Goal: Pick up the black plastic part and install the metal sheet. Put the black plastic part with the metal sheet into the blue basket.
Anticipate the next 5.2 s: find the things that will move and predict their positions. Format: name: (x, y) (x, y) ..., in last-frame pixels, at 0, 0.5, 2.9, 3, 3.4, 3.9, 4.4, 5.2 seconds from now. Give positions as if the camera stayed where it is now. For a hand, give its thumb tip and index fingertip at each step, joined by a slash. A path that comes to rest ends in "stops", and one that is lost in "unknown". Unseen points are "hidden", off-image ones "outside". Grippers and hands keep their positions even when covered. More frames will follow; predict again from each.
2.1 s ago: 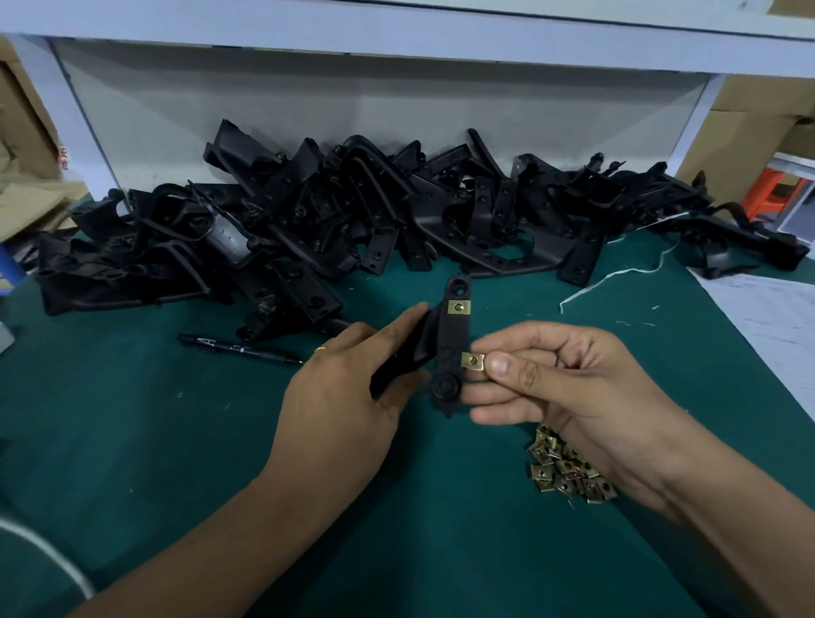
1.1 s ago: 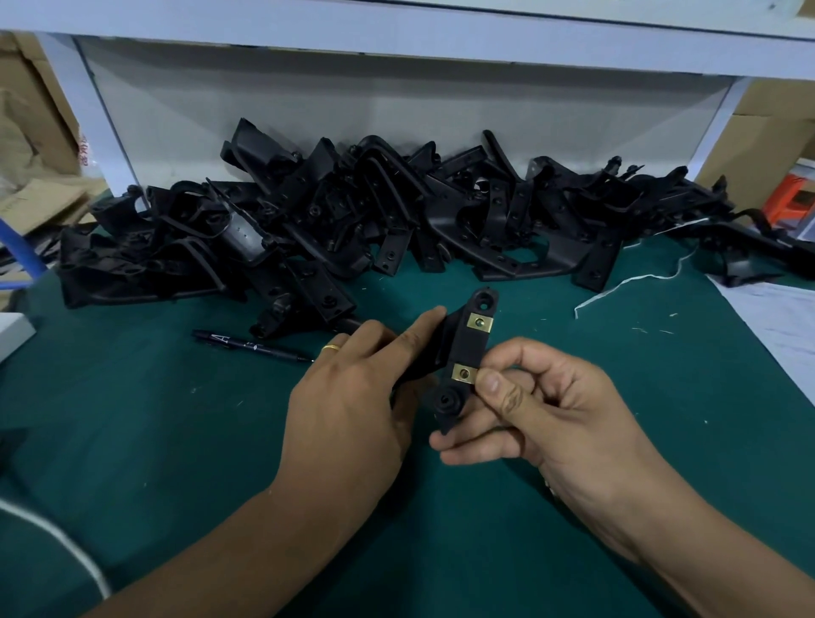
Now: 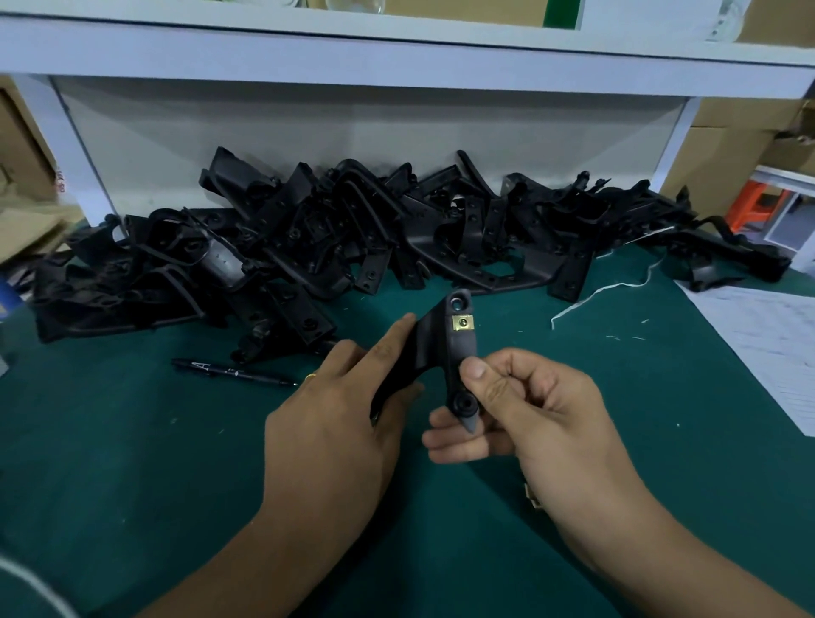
black plastic bracket: (301, 326) (301, 326) (301, 326) (301, 326) (301, 326) (373, 309) (406, 318) (450, 369)

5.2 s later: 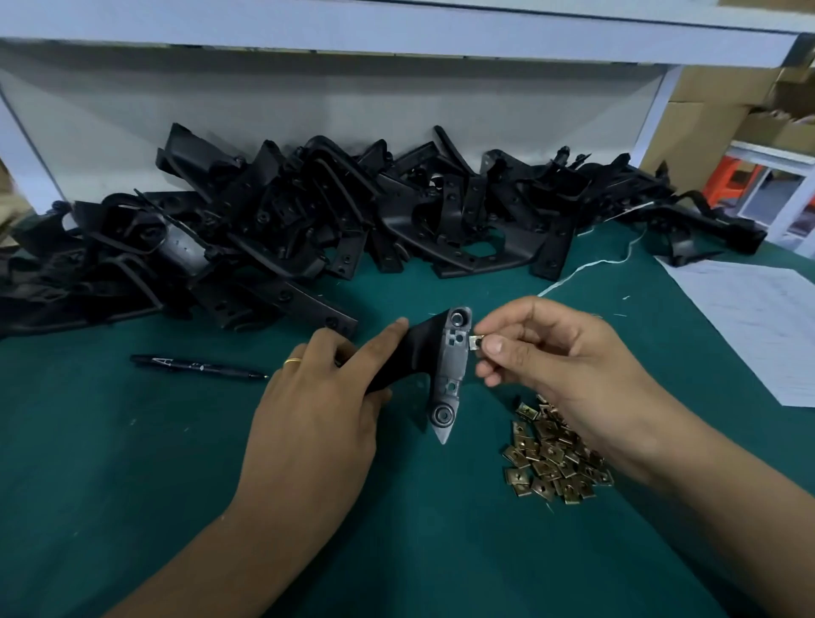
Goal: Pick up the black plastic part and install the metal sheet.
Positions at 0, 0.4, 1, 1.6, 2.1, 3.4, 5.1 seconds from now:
black plastic bracket: (427, 354) (431, 351) (455, 396) (427, 356) (422, 355) (422, 335) hidden
brass metal clip: (476, 343) (471, 337) (490, 383) (457, 339) (452, 333) (451, 310) hidden
brass metal clip: hidden hidden hidden (518, 411) (504, 395) (465, 362) hidden
left hand: (382, 391)/(398, 312) (387, 394)/(404, 314) (402, 411)/(444, 343) (385, 394)/(402, 319) (379, 390)/(395, 316) (386, 382)/(391, 300) unknown
right hand: (494, 352)/(480, 341) (490, 348)/(479, 336) (493, 385)/(470, 343) (521, 426)/(525, 409) (507, 401)/(513, 390) (477, 350)/(465, 379) unknown

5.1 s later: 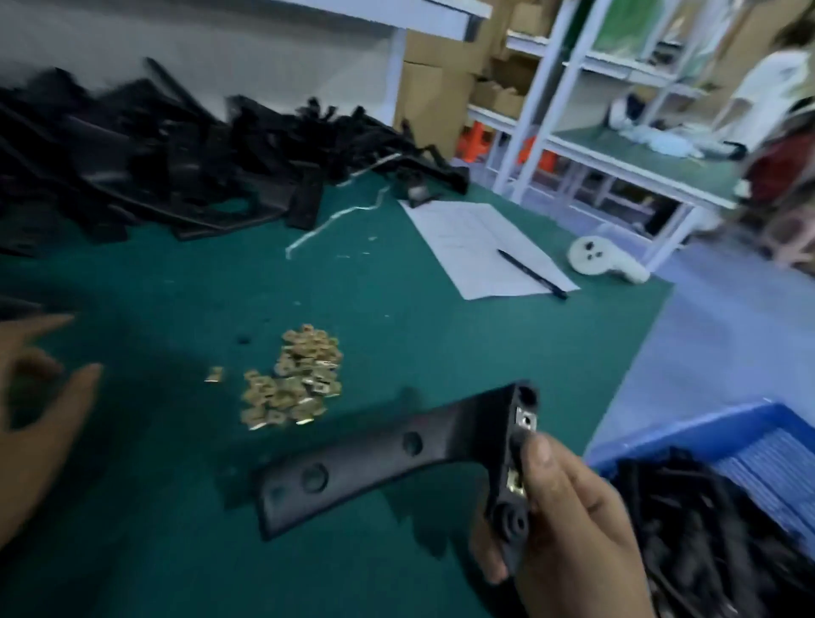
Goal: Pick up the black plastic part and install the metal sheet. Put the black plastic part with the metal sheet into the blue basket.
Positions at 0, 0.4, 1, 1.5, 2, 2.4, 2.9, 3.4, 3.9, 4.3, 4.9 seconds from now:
black plastic bracket: outside outside outside outside outside (101, 301) (180, 334) (145, 350) (162, 347) (173, 350) (185, 351)
brass metal clip: hidden hidden hidden hidden hidden hidden hidden hidden (171, 301) (159, 316) (154, 311)

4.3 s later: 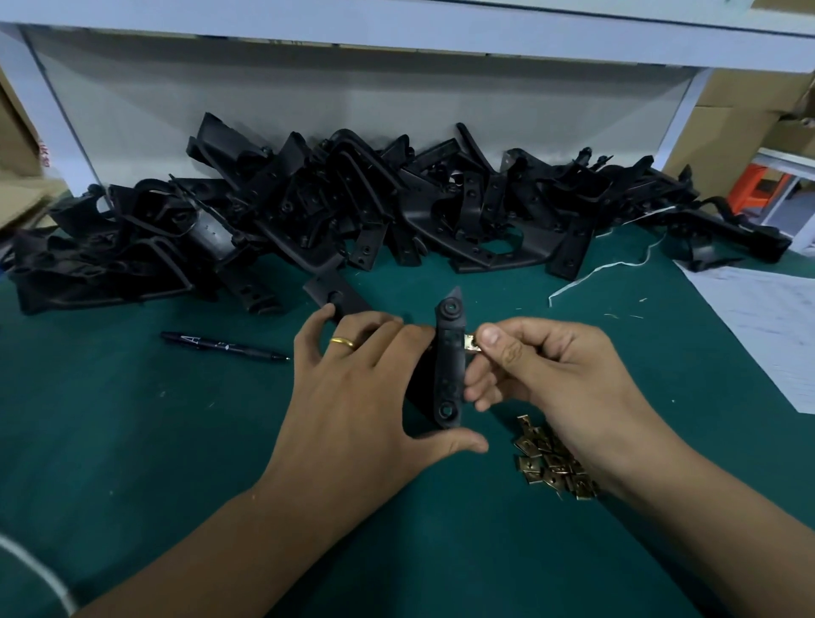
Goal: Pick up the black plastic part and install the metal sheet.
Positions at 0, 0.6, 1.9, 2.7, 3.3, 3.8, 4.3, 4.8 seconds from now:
black plastic bracket: (437, 367) (442, 370) (457, 371) (452, 359) (450, 356) (448, 355) (456, 360) (463, 372)
left hand: (492, 447)/(431, 343) (495, 442)/(426, 349) (477, 417)/(435, 347) (477, 421)/(442, 329) (473, 418)/(436, 329) (473, 417)/(438, 328) (480, 424)/(451, 330) (487, 434)/(457, 335)
right hand: (484, 329)/(469, 360) (482, 321)/(478, 367) (487, 336)/(495, 361) (493, 323)/(485, 353) (494, 321)/(485, 352) (493, 324)/(486, 354) (492, 324)/(484, 355) (491, 332)/(490, 367)

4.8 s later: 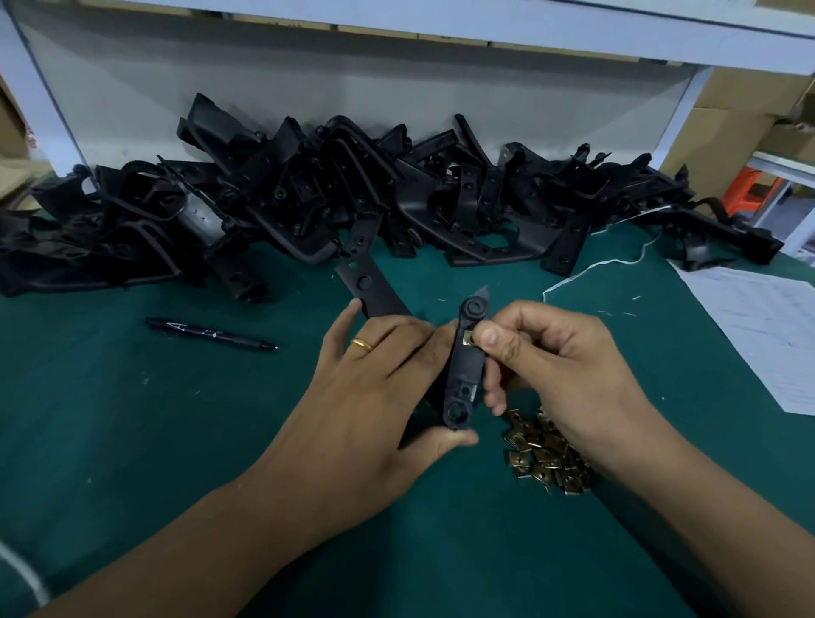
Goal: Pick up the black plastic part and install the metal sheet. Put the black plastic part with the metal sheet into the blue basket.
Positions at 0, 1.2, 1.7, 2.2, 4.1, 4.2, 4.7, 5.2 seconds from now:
black plastic bracket: (456, 366) (435, 365) (428, 341) (430, 337) hidden hidden hidden hidden
brass metal clip: (469, 338) (452, 332) (443, 307) (445, 304) hidden hidden hidden hidden
brass metal clip: hidden (516, 376) (484, 335) (464, 351) hidden hidden hidden hidden
left hand: (478, 427)/(450, 327) (475, 417)/(437, 342) (462, 396)/(418, 314) (454, 384)/(420, 307) unknown
right hand: (485, 323)/(483, 360) (528, 358)/(533, 359) (499, 338)/(473, 334) (477, 337)/(464, 371) unknown

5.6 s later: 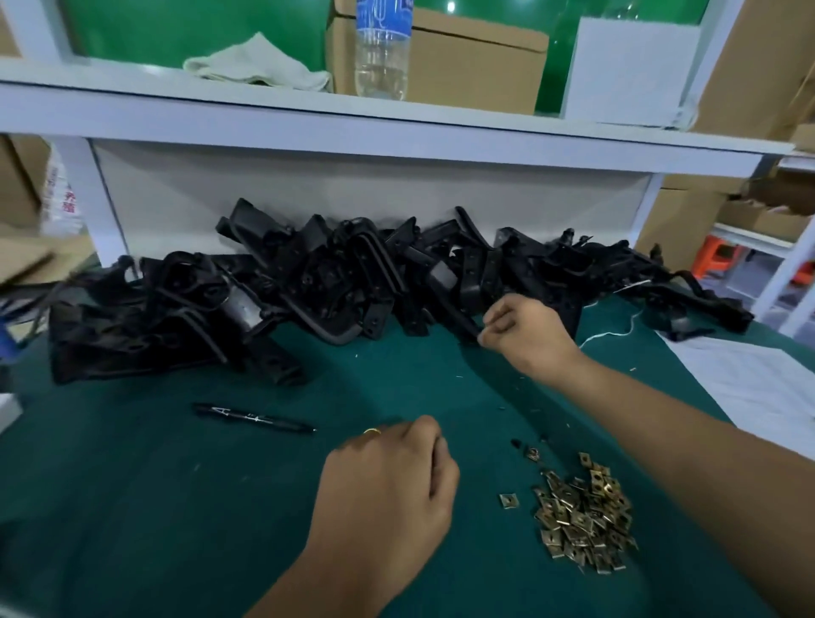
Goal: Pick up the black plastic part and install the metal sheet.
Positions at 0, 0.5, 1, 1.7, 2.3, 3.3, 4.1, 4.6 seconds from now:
black plastic bracket: (443, 291) (448, 292) (365, 338) (431, 391) (457, 413) (454, 420) stops
brass metal clip: (508, 501) (508, 501) (506, 498) (503, 495) (502, 395) (485, 398) (473, 403) (472, 402)
left hand: (442, 446)/(431, 474) (446, 457)/(432, 479) (413, 385)/(355, 341) (452, 431)/(420, 350) (454, 441)/(454, 358) (442, 444)/(448, 363) (439, 443)/(439, 369) (440, 441)/(437, 366)
right hand: (482, 339)/(490, 330) (440, 329)/(465, 334) (451, 437)/(424, 370) (512, 504)/(513, 489) (522, 396)/(506, 398) (507, 412)/(492, 401) (533, 461)/(546, 456) (526, 454)/(529, 458)

